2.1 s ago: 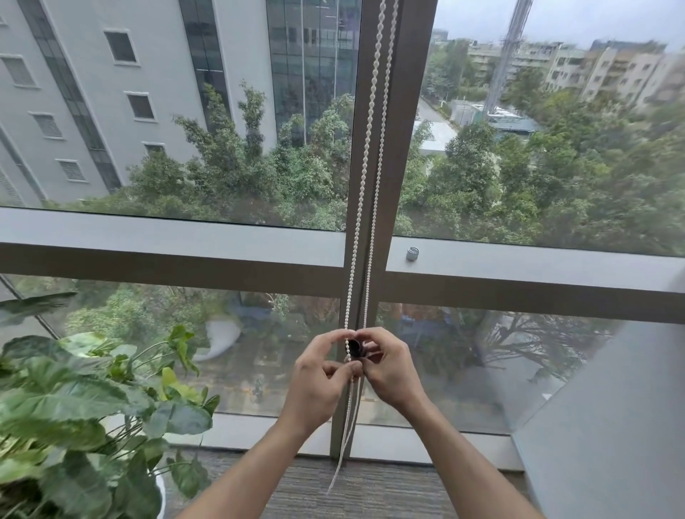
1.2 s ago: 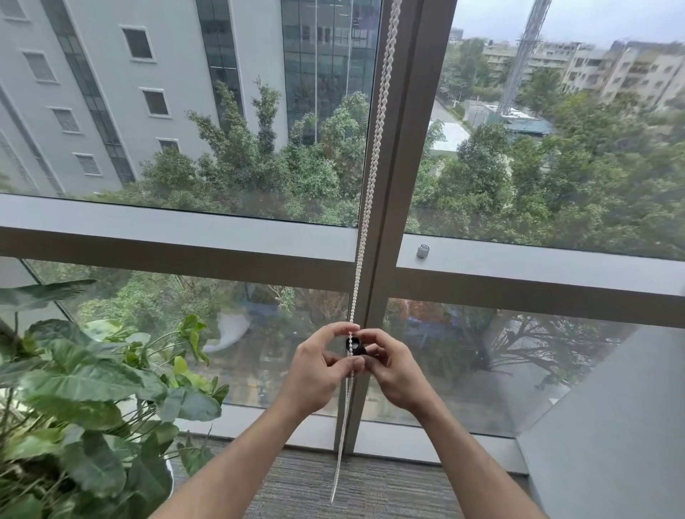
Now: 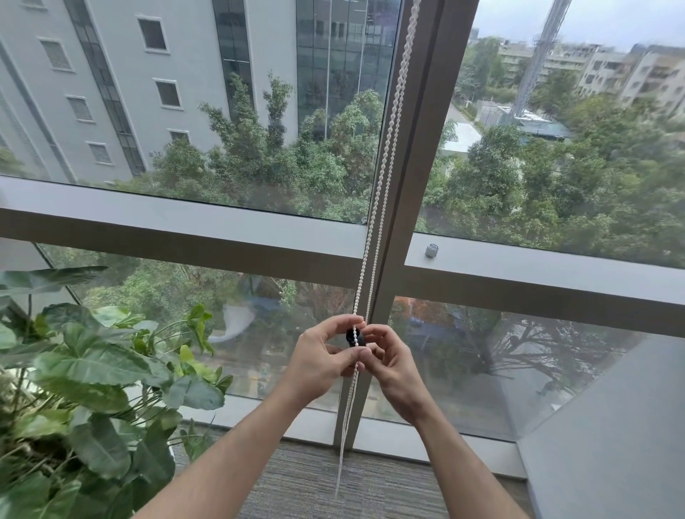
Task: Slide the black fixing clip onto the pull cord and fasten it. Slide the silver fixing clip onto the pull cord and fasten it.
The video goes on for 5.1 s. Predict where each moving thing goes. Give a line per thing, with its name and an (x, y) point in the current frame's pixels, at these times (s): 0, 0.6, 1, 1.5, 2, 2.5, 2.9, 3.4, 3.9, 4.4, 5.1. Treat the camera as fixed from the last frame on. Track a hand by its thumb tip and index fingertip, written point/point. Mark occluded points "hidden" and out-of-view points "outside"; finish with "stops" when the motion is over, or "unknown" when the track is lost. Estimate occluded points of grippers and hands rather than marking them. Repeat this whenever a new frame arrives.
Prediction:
black fixing clip: (355, 337) (355, 337) (355, 337) (358, 335) (357, 328) (355, 334) (357, 331) (359, 327) (357, 322) (362, 332) (358, 356)
silver fixing clip: (431, 250) (431, 250) (431, 250) (431, 250) (431, 250) (431, 250) (432, 252) (407, 267) (378, 306) (367, 321) (362, 331)
white beaded pull cord: (367, 246) (366, 243) (368, 241) (371, 234) (371, 234) (360, 243) (367, 241) (368, 237) (366, 232) (371, 239) (362, 242)
left hand: (369, 350)/(366, 320) (367, 351)/(364, 320) (364, 353)/(362, 321) (368, 348)/(365, 319) (372, 344)/(367, 316) (368, 350)/(364, 321) (370, 348)/(365, 321) (371, 345)/(365, 317) (372, 336)/(364, 309) (377, 346)/(374, 318) (375, 354)/(371, 308)
right hand: (356, 347)/(358, 333) (353, 346)/(359, 335) (356, 347)/(359, 333) (358, 348)/(368, 336) (403, 302)/(411, 295) (427, 253)/(447, 237) (429, 258)/(434, 250) (398, 279)/(411, 270) (376, 320)/(370, 302) (375, 320)/(365, 310) (371, 326)/(368, 334)

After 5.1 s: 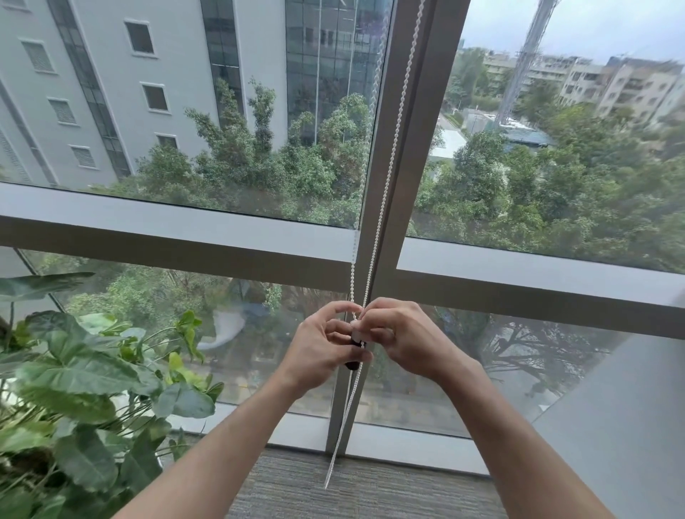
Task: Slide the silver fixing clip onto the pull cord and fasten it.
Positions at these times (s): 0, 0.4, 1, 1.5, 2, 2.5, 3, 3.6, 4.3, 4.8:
black fixing clip: (352, 360) (352, 365) (353, 376) (354, 375) (361, 369) (357, 390) (346, 421) (327, 472) (346, 497) (347, 518)
silver fixing clip: (358, 334) (360, 337) (362, 346) (363, 342) (362, 357) (341, 391) (325, 418) (306, 470) (330, 495) (336, 517)
white beaded pull cord: (355, 246) (369, 245) (367, 250) (362, 249) (372, 263) (371, 268) (347, 289) (342, 330) (340, 350) (312, 375)
left hand: (369, 357)/(365, 311) (371, 363)/(370, 315) (370, 371)/(375, 321) (367, 368)/(367, 320) (363, 381)/(373, 330) (363, 368)/(372, 334) (335, 389)/(333, 377) (323, 425)/(323, 420) (341, 462)/(342, 461) (346, 478)/(350, 476)
right hand: (365, 329)/(362, 337) (367, 336)/(362, 339) (363, 343)/(363, 341) (355, 348)/(359, 333) (364, 346)/(341, 347) (357, 379)/(347, 374) (334, 423)/(337, 413) (313, 486)/(317, 467) (331, 510)/(333, 493) outside/(336, 516)

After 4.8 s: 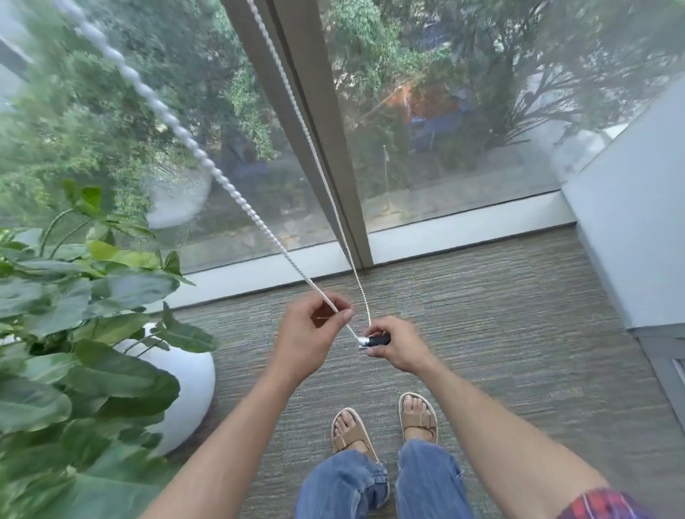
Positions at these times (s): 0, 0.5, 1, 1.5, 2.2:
black fixing clip: (378, 339) (379, 335) (369, 324) (358, 321) (275, 293)
silver fixing clip: (363, 342) (369, 332) (367, 324) (356, 319) (272, 279)
white beaded pull cord: (230, 189) (260, 222) (258, 238) (225, 163) outside
left hand: (351, 312)/(354, 309) (351, 317)/(351, 311) (349, 312)/(351, 305) (330, 264)/(332, 258) outside
right hand: (366, 355)/(365, 339) (370, 345)/(373, 316) (359, 330)/(361, 325) (335, 281)/(335, 281) outside/(183, 9)

